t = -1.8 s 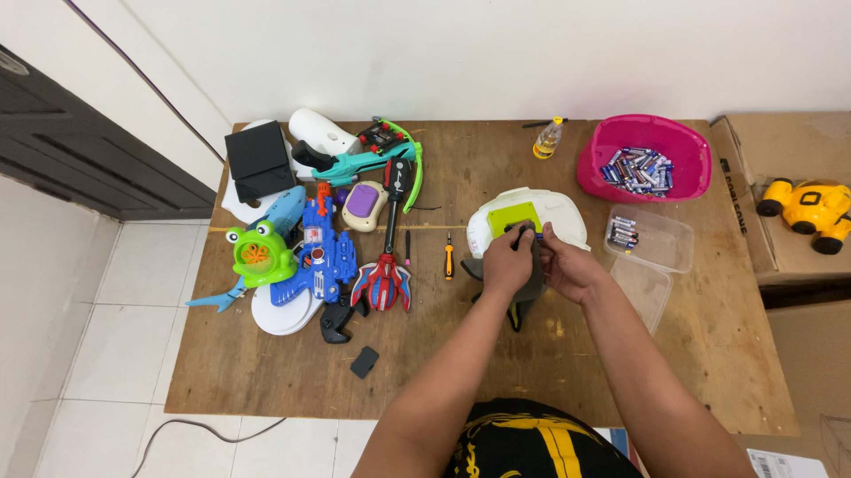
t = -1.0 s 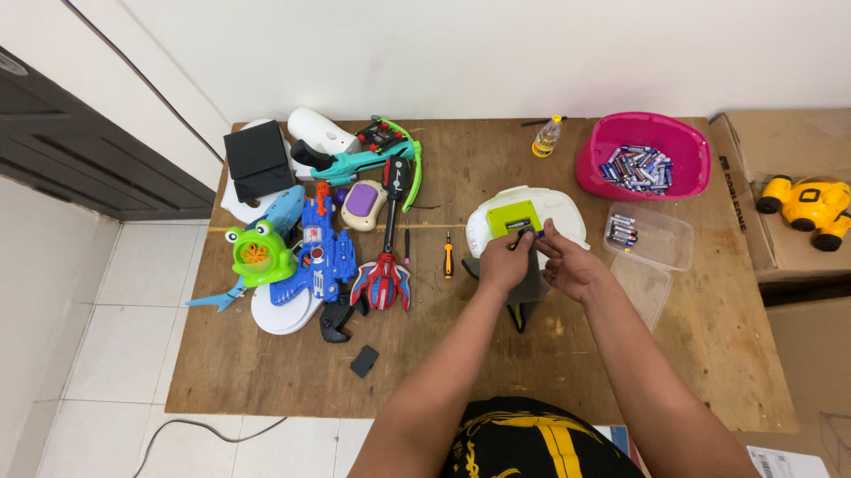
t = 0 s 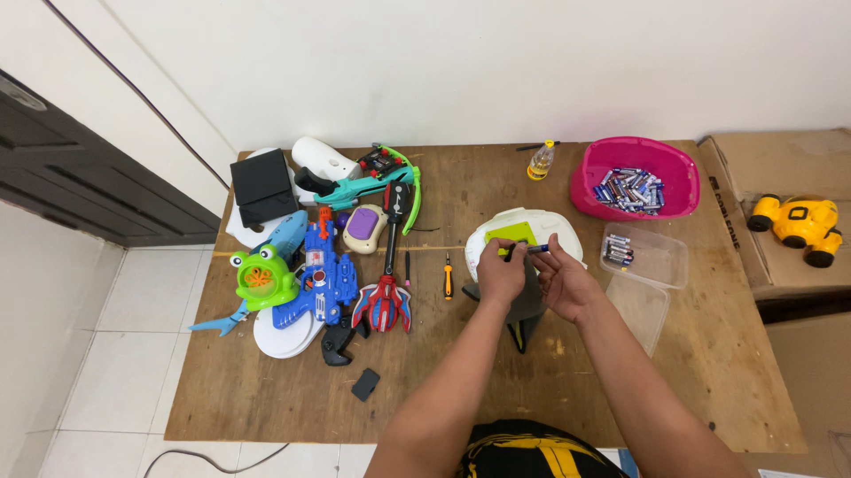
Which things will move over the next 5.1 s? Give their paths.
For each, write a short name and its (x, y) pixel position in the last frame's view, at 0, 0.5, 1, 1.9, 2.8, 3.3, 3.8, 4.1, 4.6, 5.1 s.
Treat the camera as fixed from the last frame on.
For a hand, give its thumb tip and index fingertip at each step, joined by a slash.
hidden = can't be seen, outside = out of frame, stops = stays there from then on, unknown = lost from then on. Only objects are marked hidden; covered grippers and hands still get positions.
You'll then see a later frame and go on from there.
right hand: (555, 236)/(533, 251) (545, 235)/(522, 246) (547, 239)/(523, 251) (534, 239)/(520, 254) (541, 244)/(530, 246) (547, 247)/(542, 243) (543, 247)/(536, 246) (545, 250)/(537, 246) (553, 244)/(548, 247) (560, 235)/(531, 241)

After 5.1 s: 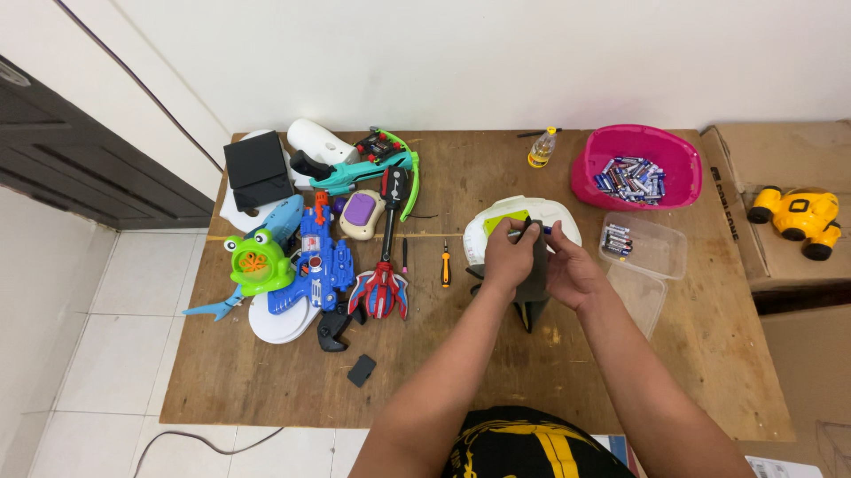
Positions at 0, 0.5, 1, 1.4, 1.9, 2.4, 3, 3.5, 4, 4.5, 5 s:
dark gray cloth: (531, 283) (520, 285) (518, 291) (514, 287) (515, 296) (503, 304) stops
AA battery: (543, 228) (529, 244) (528, 247) (521, 249) (526, 243) (520, 253) (520, 264) (518, 250) (515, 247) (505, 240) (512, 241)
left hand: (533, 226)/(528, 231) (522, 235)/(512, 239) (516, 244)/(507, 245) (508, 237)/(503, 240) (521, 235)/(513, 239) (489, 269)/(482, 265) (498, 270)/(484, 252) (519, 251)/(514, 245) (507, 245)/(500, 247) stops
right hand: (560, 223)/(531, 228) (543, 235)/(522, 242) (541, 239)/(517, 252) (530, 242)/(513, 249) (540, 237)/(511, 240) (534, 251)/(519, 256) (527, 258)/(536, 259) (525, 246)/(530, 250) (524, 241)/(523, 248) (590, 213)/(600, 220) (519, 270)/(547, 218)

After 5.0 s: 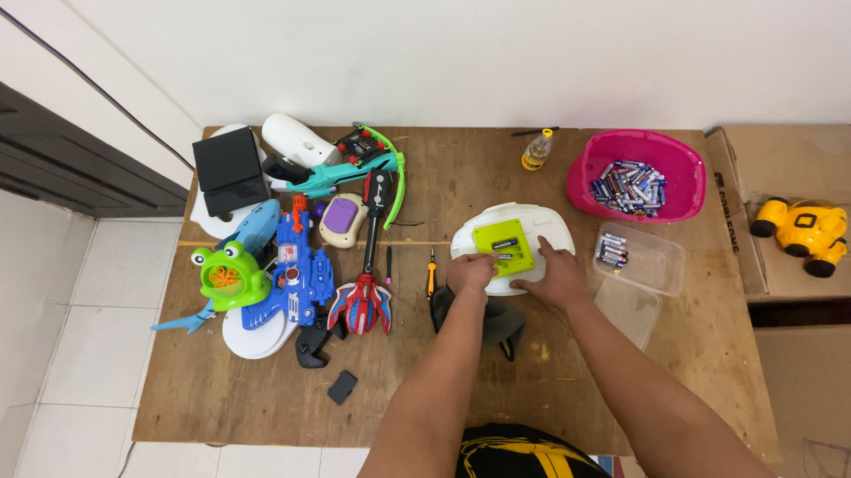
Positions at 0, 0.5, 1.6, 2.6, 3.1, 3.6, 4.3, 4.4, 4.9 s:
white and lime-green toy: (512, 247) (508, 236) (504, 233) (503, 235) (503, 237) (500, 240) (482, 233) (480, 236) (477, 244)
AA battery: (504, 256) (497, 242) (500, 238) (499, 238) (501, 240) (494, 242) (485, 244) (483, 244) (476, 245)
left hand: (495, 255)/(488, 260) (491, 242)/(481, 246) (496, 238)/(487, 243) (494, 248)/(490, 250) (494, 256)/(486, 247) (491, 260)/(486, 257) (504, 262)/(501, 241) (512, 262)/(508, 243) (584, 226)/(578, 219)
right hand: (511, 289)/(541, 234) (495, 271)/(523, 249) (499, 261)/(517, 213) (497, 265)/(516, 216) (497, 267)/(517, 214) (495, 270)/(511, 217) (520, 275)/(530, 241) (521, 276)/(532, 243) (576, 239)/(579, 229)

